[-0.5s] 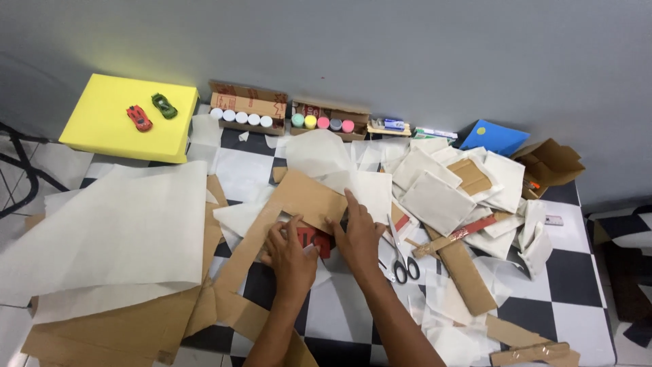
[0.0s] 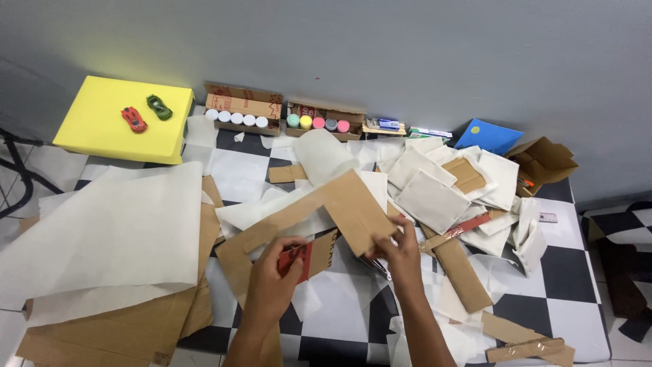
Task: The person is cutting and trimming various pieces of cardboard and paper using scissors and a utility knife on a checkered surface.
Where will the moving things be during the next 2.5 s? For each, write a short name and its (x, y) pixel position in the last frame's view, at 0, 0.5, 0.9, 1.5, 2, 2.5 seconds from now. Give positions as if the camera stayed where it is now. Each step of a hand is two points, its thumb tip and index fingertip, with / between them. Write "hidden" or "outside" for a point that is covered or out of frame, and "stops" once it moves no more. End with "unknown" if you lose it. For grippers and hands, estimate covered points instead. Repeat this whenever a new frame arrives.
L-shaped brown cardboard offcut: (348, 202) (349, 249) (359, 250) stops
small cardboard piece with red print: (309, 257) (273, 267) (276, 271) (280, 259) (251, 243) (256, 247)
curled white paper sheet: (314, 175) (314, 175) (314, 175) (379, 193) (327, 221) (323, 230)
left hand: (299, 258)/(305, 243) (252, 274)/(248, 263) (260, 274)/(260, 263) (261, 265)/(258, 250) (240, 260)/(236, 250) (243, 261)/(240, 248)
right hand: (375, 235)/(386, 222) (362, 286)/(379, 283) (353, 209)/(373, 192) (413, 209)/(431, 200) (326, 290)/(327, 279) (312, 247)/(338, 194)

